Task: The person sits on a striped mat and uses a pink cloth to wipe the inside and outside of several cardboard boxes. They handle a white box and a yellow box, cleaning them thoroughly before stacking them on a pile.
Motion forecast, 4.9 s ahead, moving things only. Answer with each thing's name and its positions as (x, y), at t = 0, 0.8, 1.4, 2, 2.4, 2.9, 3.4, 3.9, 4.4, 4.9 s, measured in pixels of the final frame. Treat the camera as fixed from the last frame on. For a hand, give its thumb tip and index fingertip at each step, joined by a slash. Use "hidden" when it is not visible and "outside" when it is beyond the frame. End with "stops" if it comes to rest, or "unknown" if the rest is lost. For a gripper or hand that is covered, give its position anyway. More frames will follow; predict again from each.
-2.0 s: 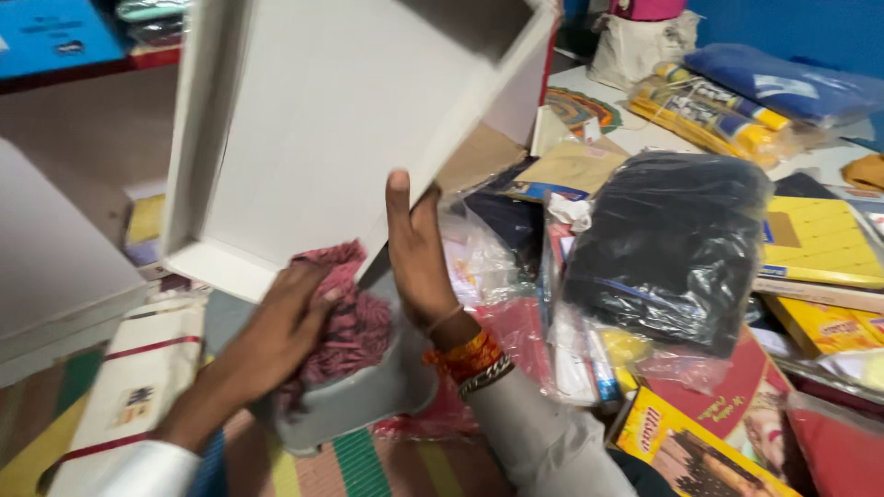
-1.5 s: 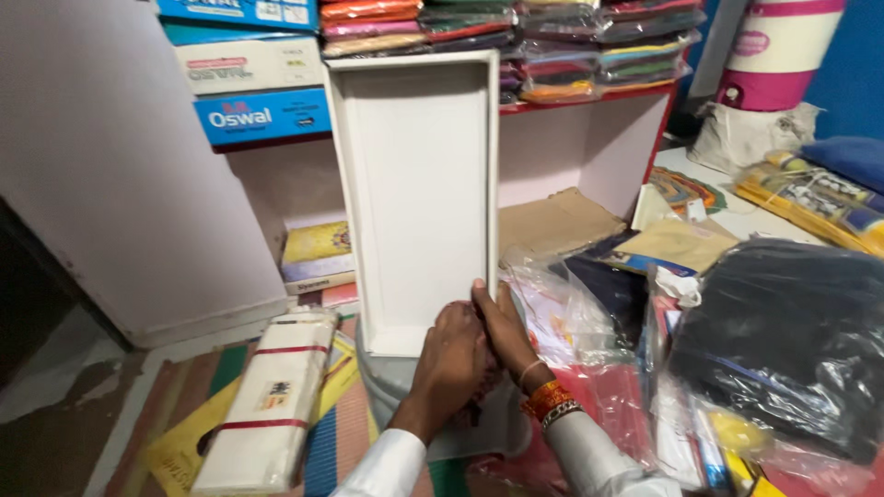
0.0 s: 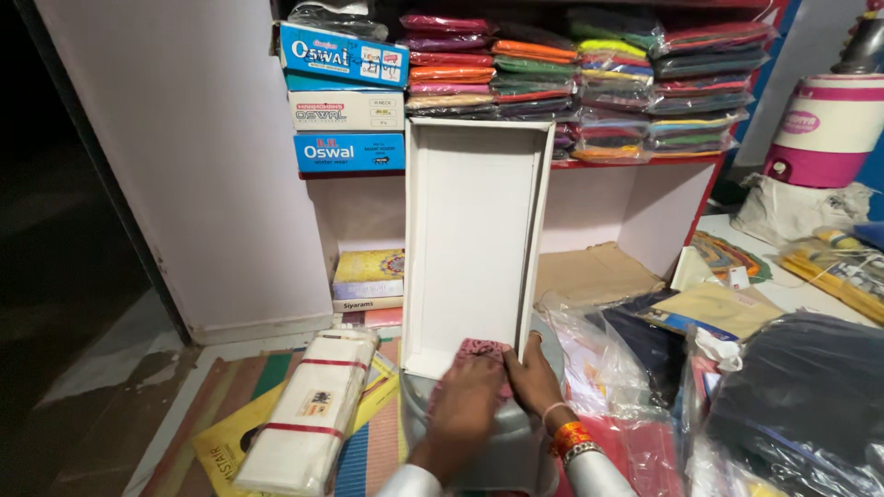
white cardboard box tray: (472, 246) (477, 299) (462, 313) (463, 314) (462, 312) (440, 314) (467, 322) (479, 326) (470, 314) (468, 312)
pink patterned cloth: (477, 366) (452, 321) (491, 364) (457, 375) (399, 350) (518, 271) (319, 272) (359, 273) (336, 294) (364, 339)
left hand: (495, 400)/(499, 379) (448, 351)/(464, 319) (492, 371)/(496, 360) (477, 381)/(490, 363) (399, 346)/(412, 339) (554, 290)/(551, 260) (361, 250)/(360, 242) (468, 254)/(448, 246) (290, 244)/(310, 246) (339, 314)/(344, 316)
right hand: (505, 344)/(524, 335) (585, 296)/(584, 278) (558, 344)/(558, 361) (554, 346)/(556, 359) (555, 345)/(558, 355) (548, 358)/(554, 353) (550, 353)/(556, 352) (554, 352)/(557, 360) (557, 348)/(560, 350) (556, 344)/(558, 348)

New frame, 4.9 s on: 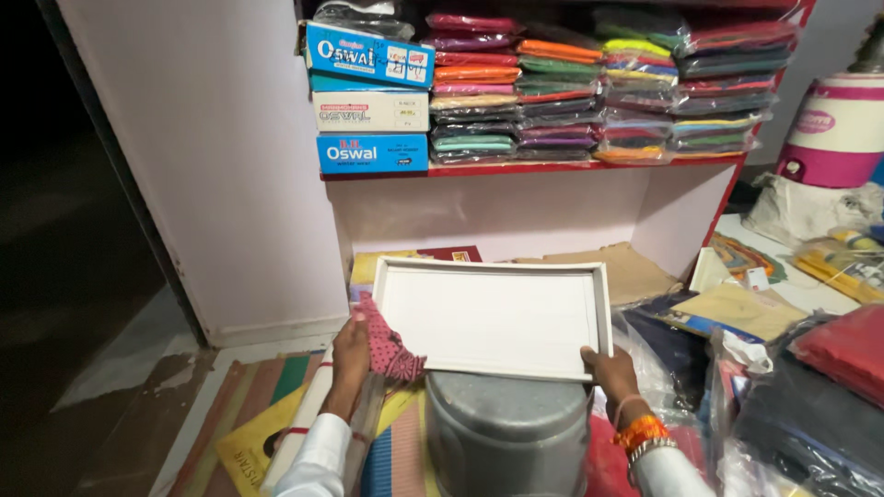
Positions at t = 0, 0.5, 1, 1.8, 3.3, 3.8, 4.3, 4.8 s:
white cardboard box tray: (492, 318) (502, 330) (558, 322) (593, 383) (528, 359) (500, 349) (501, 348) (498, 339)
pink patterned cloth: (387, 345) (405, 352) (540, 375) (525, 392) (437, 355) (550, 411) (311, 479) (301, 486)
wrapped white fabric packet with red ribbons: (318, 414) (318, 414) (318, 414) (318, 414) (318, 414) (318, 414) (318, 414) (343, 404)
left hand: (362, 319)/(365, 321) (359, 318)/(373, 312) (563, 377)/(558, 350) (518, 351)/(532, 343) (487, 346)/(458, 334) (577, 391)/(595, 383) (317, 394)/(300, 403) (329, 444)/(306, 446)
right hand: (584, 352)/(585, 356) (597, 378)/(587, 388) (584, 384)/(570, 399) (596, 376)/(572, 377) (592, 390)/(591, 399) (606, 376)/(583, 381) (616, 361)/(596, 369) (622, 364)/(602, 366)

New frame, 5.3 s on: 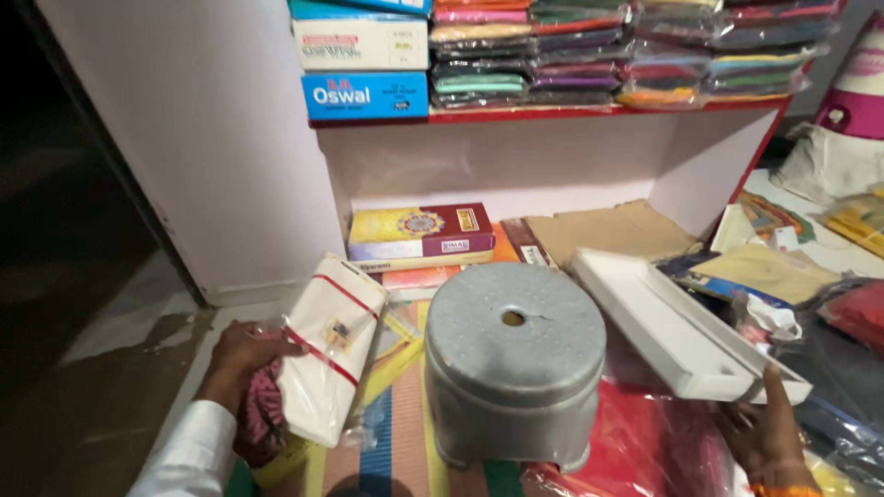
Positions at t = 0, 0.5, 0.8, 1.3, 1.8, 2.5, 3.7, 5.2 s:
white cardboard box tray: (677, 329) (658, 337) stops
pink patterned cloth: (262, 407) (304, 399) (389, 416) (448, 437) (409, 355) (362, 385) (292, 339) (378, 327)
wrapped white fabric packet with red ribbons: (331, 348) (390, 283) (482, 346) (489, 337) (544, 311) (540, 345) (543, 312) (533, 337)
left hand: (298, 353)/(281, 340) (340, 305)/(344, 296) (449, 380)/(404, 328) (518, 390)/(468, 328) (533, 353)/(531, 269) (446, 380)/(460, 365) (371, 304)/(384, 268) (438, 318)/(454, 293)
right hand: (761, 363)/(732, 357) (591, 348)/(598, 335) (532, 334)/(525, 326) (548, 290)/(536, 299) (569, 208)/(550, 218) (642, 410)/(642, 375) (662, 342)/(670, 310) (638, 312)/(618, 305)

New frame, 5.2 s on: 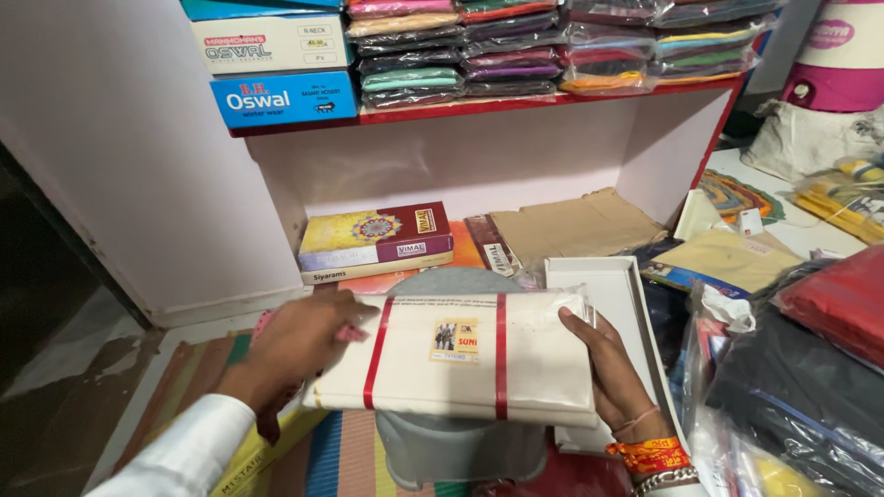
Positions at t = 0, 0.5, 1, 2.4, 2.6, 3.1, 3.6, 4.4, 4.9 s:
pink patterned cloth: (283, 352) (506, 370) (448, 383) (544, 387) (503, 386) (383, 328) (432, 397) (372, 383) (306, 359)
wrapped white fabric packet with red ribbons: (449, 353) (444, 356) (450, 357) (434, 358) (432, 360) (455, 362) (440, 353) (442, 315) (439, 356)
left hand: (354, 337)/(373, 308) (554, 324)/(508, 279) (445, 329)/(441, 302) (546, 325)/(526, 287) (501, 331)/(500, 304) (349, 286)/(344, 270) (412, 360)/(403, 324) (328, 363)/(336, 340) (273, 330)/(249, 295)
right hand: (565, 317)/(549, 309) (563, 323)/(553, 314) (564, 327)/(548, 326) (558, 335)/(550, 331) (551, 330)/(544, 331) (560, 334)/(556, 344) (559, 334)/(556, 334) (542, 293)/(554, 281) (569, 424)/(531, 372)

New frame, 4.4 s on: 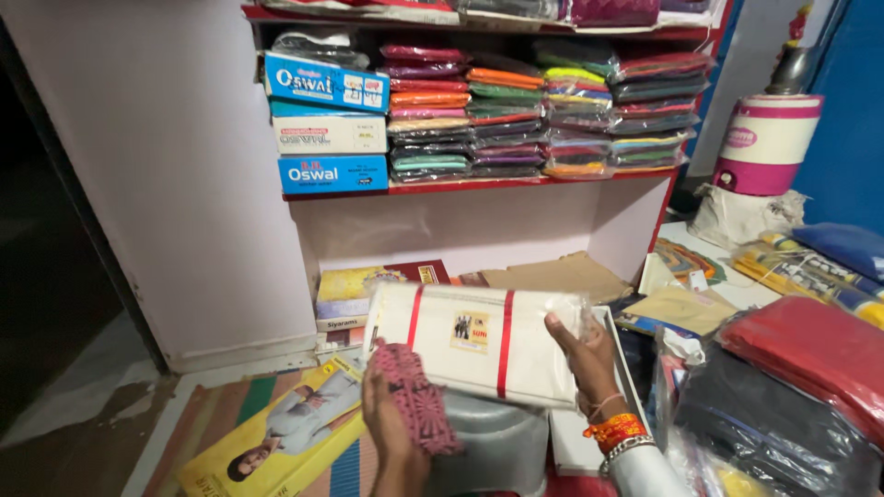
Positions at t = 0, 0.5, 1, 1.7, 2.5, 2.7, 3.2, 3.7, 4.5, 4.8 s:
pink patterned cloth: (414, 398) (385, 364) (514, 358) (528, 353) (377, 402) (380, 417) (350, 391) (473, 357) (461, 372) (386, 370)
wrapped white fabric packet with red ribbons: (472, 340) (471, 372) (462, 367) (460, 363) (468, 369) (467, 373) (466, 373) (469, 362) (464, 366) (491, 347)
left hand: (381, 380)/(383, 364) (365, 340)/(342, 316) (524, 388)/(528, 352) (563, 356)/(557, 341) (373, 342)/(368, 345) (379, 357)/(352, 364) (326, 353)/(324, 351) (499, 335)/(515, 329) (455, 387)/(471, 375) (378, 313)/(371, 309)
right hand: (549, 319)/(556, 312) (574, 422)/(544, 380) (568, 436)/(550, 399) (565, 421)/(554, 382) (571, 426)/(546, 380) (560, 424)/(548, 375) (565, 427)/(543, 387) (559, 424)/(552, 374) (544, 428)/(530, 385) (585, 386)/(585, 356)

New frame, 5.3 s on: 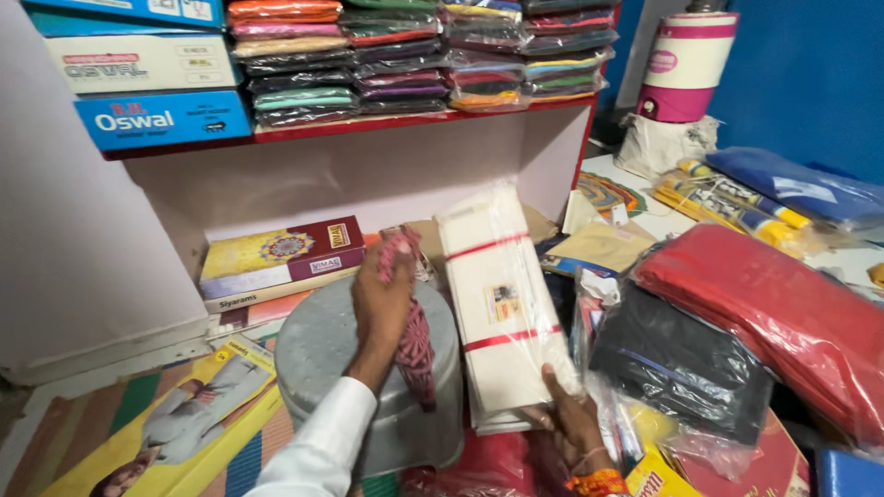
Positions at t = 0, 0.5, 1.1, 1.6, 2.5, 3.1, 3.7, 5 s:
white cardboard box tray: (518, 400) (518, 400) (508, 340) (502, 332) (429, 294) (392, 330) (402, 326) (418, 330)
pink patterned cloth: (409, 324) (423, 366) (427, 359) (424, 360) (322, 399) (350, 394) (298, 408) (261, 442)
wrapped white fabric packet with red ribbons: (500, 306) (510, 339) (509, 340) (503, 334) (436, 284) (405, 316) (409, 316) (415, 323)
left hand: (405, 250)/(401, 253) (435, 307)/(424, 306) (439, 310)/(427, 304) (437, 311)/(424, 305) (316, 301)/(337, 310) (358, 420)/(367, 388) (354, 391)/(355, 377) (92, 493)/outside
right hand: (546, 374)/(543, 375) (532, 381)/(529, 403) (551, 352)/(574, 349) (521, 356)/(525, 348) (466, 321)/(451, 321) (420, 402)/(423, 397) (409, 450)/(407, 419) outside/(215, 462)

